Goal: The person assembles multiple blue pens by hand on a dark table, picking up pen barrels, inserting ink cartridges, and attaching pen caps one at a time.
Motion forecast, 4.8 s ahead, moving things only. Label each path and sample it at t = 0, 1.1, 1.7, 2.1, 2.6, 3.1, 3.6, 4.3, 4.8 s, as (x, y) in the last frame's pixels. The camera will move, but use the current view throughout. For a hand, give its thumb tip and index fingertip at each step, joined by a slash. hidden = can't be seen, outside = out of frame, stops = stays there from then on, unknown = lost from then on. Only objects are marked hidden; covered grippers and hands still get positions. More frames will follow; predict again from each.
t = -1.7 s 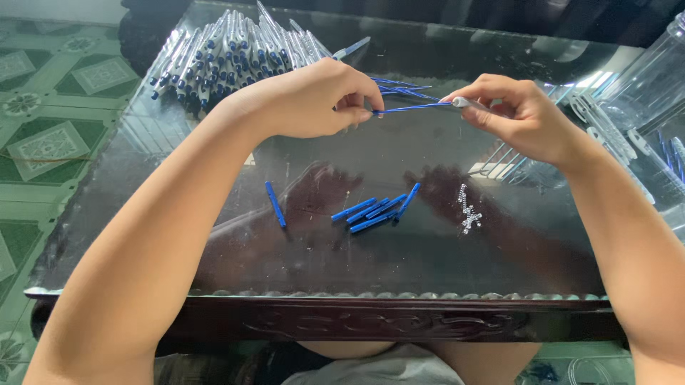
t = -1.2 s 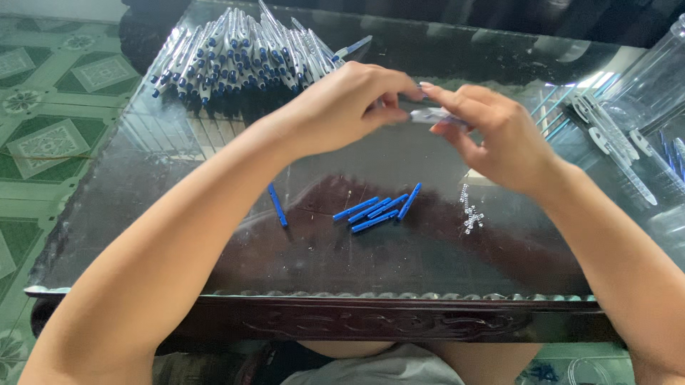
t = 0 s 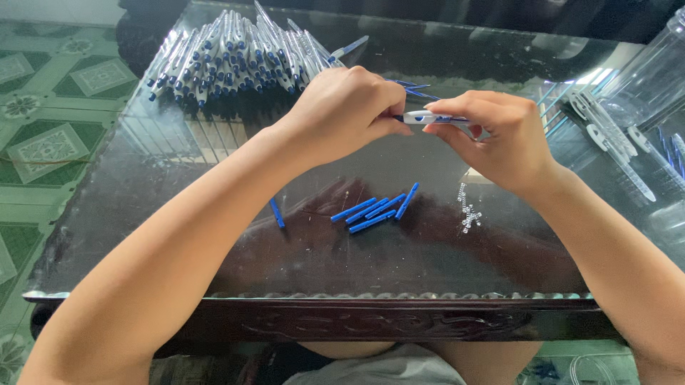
clear pen barrel with white grip: (439, 119) (320, 72) hidden hidden hidden hidden hidden hidden hidden
clear pen barrel with white grip: hidden (574, 105) (573, 101) (481, 135) (457, 147) (453, 119) (444, 113) (470, 103) (501, 108)
thin blue ink refill: hidden (431, 99) (431, 99) (431, 99) (431, 99) (431, 99) (428, 100) (425, 101) (452, 119)
small metal spring: (461, 191) (461, 191) (461, 191) (461, 191) (442, 172) (424, 114) hidden hidden hidden
left hand: (405, 129)/(386, 117) (318, 73)/(286, 75) (335, 74)/(320, 85) (380, 105)/(358, 110) (407, 145)/(379, 141) (404, 104)/(399, 117) (431, 116)/(393, 121) (362, 127)/(354, 120) (342, 204)/(336, 206)
right hand: (428, 128)/(430, 112) (575, 111)/(582, 98) (591, 112)/(579, 100) (495, 137)/(471, 134) (452, 164)/(455, 170) (444, 126)/(431, 127) (442, 122)/(422, 95) (450, 112)/(452, 106) (482, 121)/(488, 132)

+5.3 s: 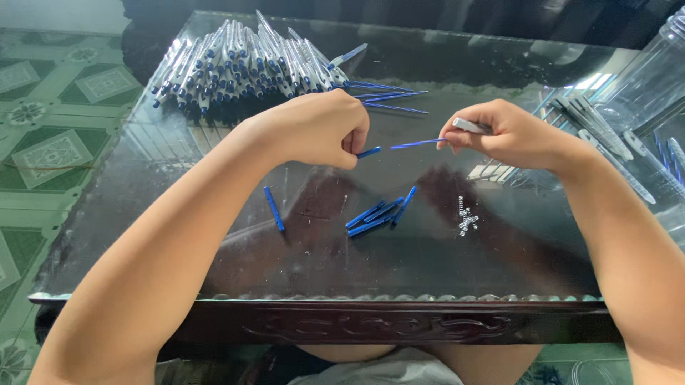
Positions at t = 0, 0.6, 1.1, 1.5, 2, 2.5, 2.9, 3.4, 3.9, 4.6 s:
clear pen barrel with white grip: (470, 126) (473, 126) (469, 129) (469, 129) (477, 111) (477, 114) (442, 119) (447, 108) (450, 113) (444, 108)
thin blue ink refill: (418, 143) (410, 144) (408, 144) (418, 143) (419, 120) (413, 126) (426, 119) (454, 111) (459, 115) hidden
blue plastic pen tube: (367, 153) (368, 156) (374, 152) (385, 154) (373, 138) (366, 141) (393, 120) (397, 110) (408, 111) hidden
left hand: (345, 159)/(346, 157) (347, 160)/(349, 158) (352, 156)/(359, 153) (368, 158)/(401, 152) (356, 143)/(386, 140) (343, 145)/(378, 138) (374, 120)/(415, 121) (382, 115)/(365, 130) (404, 113)/(386, 114) (400, 105)/(393, 115)
right hand: (445, 137)/(449, 155) (448, 136)/(441, 150) (449, 138)/(436, 144) (434, 143)/(427, 128) (468, 122)/(445, 112) (460, 128)/(437, 110) (439, 128)/(418, 102) (436, 114)/(442, 83) (431, 120)/(443, 92) (425, 124)/(436, 76)

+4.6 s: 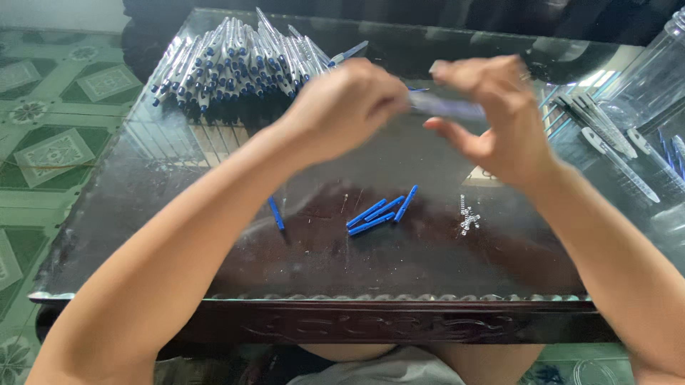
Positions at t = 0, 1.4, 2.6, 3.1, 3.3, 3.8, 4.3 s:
clear pen barrel with white grip: (444, 106) (366, 58) stops
clear pen barrel with white grip: hidden (544, 79) (446, 135) (449, 122) (448, 120) (439, 115) (489, 95)
small metal spring: (462, 202) (462, 202) (432, 153) (427, 123) (424, 108) hidden hidden
left hand: (401, 103)/(393, 113) (355, 92)/(338, 85) (429, 168)/(395, 151) (416, 113)/(399, 128) (416, 102)/(402, 116) (414, 109)/(417, 110) (359, 118)/(343, 120)
right hand: (425, 122)/(436, 74) (555, 86)/(560, 86) (442, 155)/(444, 157) (449, 135)/(431, 130) (449, 130)/(429, 134) (441, 124)/(424, 122) (453, 94)/(501, 111)

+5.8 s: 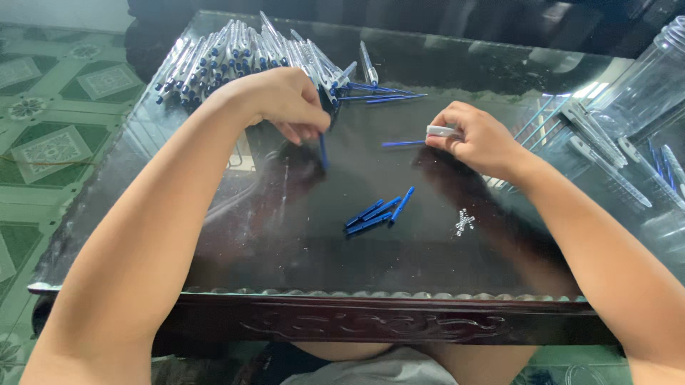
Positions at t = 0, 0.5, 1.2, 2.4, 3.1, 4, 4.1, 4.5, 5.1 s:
clear pen barrel with white grip: (444, 132) (451, 123) (454, 121) (449, 119) (437, 128) (436, 130) (436, 132) (446, 129) (444, 126)
thin blue ink refill: (407, 143) (402, 123) (404, 120) (407, 111) (404, 123) (449, 132) (448, 135) hidden hidden
blue plastic pen tube: (322, 150) (364, 106) (365, 104) (364, 101) (363, 114) (393, 120) hidden hidden hidden
left hand: (323, 126)/(320, 136) (352, 89)/(357, 106) (352, 85)/(359, 100) (384, 105)/(381, 116) (394, 120)/(394, 132) (382, 116)/(372, 141) (395, 125)/(385, 138) (417, 119)/(386, 130) (418, 122)/(399, 127)
right hand: (431, 140)/(435, 140) (435, 126)/(424, 133) (436, 124)/(426, 132) (439, 124)/(424, 124) (426, 140)/(413, 121) (414, 138)/(424, 122) (413, 140)/(423, 124) (417, 137)/(431, 120) (419, 138)/(431, 116)

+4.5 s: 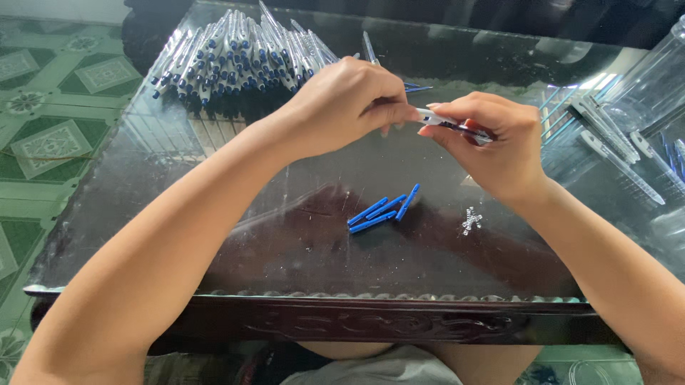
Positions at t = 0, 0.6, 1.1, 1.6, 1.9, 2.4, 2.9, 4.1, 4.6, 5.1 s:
clear pen barrel with white grip: (452, 124) (449, 121) (427, 116) (429, 112) (428, 104) (427, 105) (425, 116) hidden hidden hidden
clear pen barrel with white grip: hidden hidden hidden hidden hidden hidden hidden hidden (493, 136) (468, 158)
tangle of small metal springs: (471, 220) (471, 220) (471, 220) (471, 220) (471, 220) (471, 220) (471, 220) (471, 220) (471, 220) (444, 195)
left hand: (421, 114)/(388, 125) (422, 117)/(402, 122) (382, 112)/(363, 118) (397, 111)/(383, 128) (406, 81)/(374, 129) (404, 83)/(373, 115) (415, 98)/(384, 128) (333, 55)/(303, 59) (408, 120)/(386, 114) (406, 135)/(381, 134)
right hand: (421, 132)/(436, 115) (423, 133)/(435, 110) (436, 134)/(425, 116) (437, 124)/(429, 107) (446, 115)/(437, 99) (453, 108)/(439, 96) (433, 125)/(426, 107) (581, 137)/(610, 143) (489, 140)/(482, 161) (444, 184)/(446, 188)

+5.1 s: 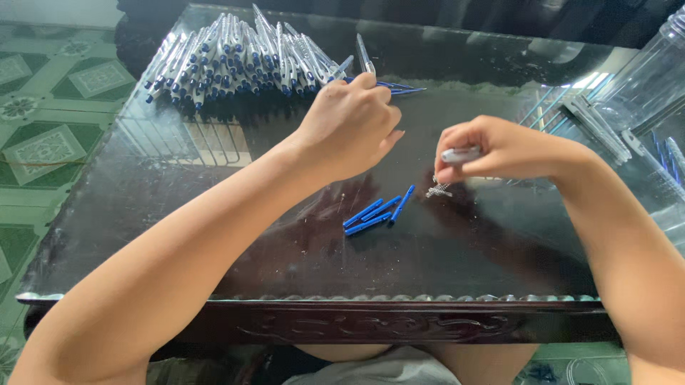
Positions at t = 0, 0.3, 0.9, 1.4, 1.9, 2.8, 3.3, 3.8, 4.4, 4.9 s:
clear pen barrel with white grip: (461, 155) (461, 132) (456, 128) (455, 127) (496, 122) (445, 102) (469, 112) (468, 113) (473, 102) (464, 114)
thin blue ink refill: (400, 92) (400, 92) (400, 92) (400, 92) (400, 92) (405, 114) (413, 133) (405, 133) (412, 133) (408, 106)
blue plastic pen tube: (381, 209) (381, 209) (381, 209) (381, 209) (381, 209) (386, 176) (365, 136) (376, 138) (377, 123) (370, 99)
blue plastic pen tube: (363, 213) (363, 213) (363, 213) (363, 213) (363, 213) (360, 201) (375, 182) stops
small metal spring: (437, 182) (424, 148) (421, 128) hidden hidden hidden hidden hidden hidden hidden
left hand: (400, 134)/(376, 133) (423, 167)/(400, 146) (416, 118)/(402, 128) (426, 122)/(409, 134) (378, 209)/(342, 190) (375, 183)/(355, 191) (362, 145)/(362, 131) (361, 137)/(370, 140) (363, 112)/(382, 129) (359, 91)/(376, 106)
right hand: (438, 180)/(441, 185) (435, 153)/(422, 144) (437, 139)/(421, 134) (435, 136)/(410, 112) (476, 69)/(496, 117) (429, 111)/(437, 114) (443, 132)/(432, 133) (438, 131)/(426, 133) (440, 123)/(419, 103) (443, 123)/(415, 111)

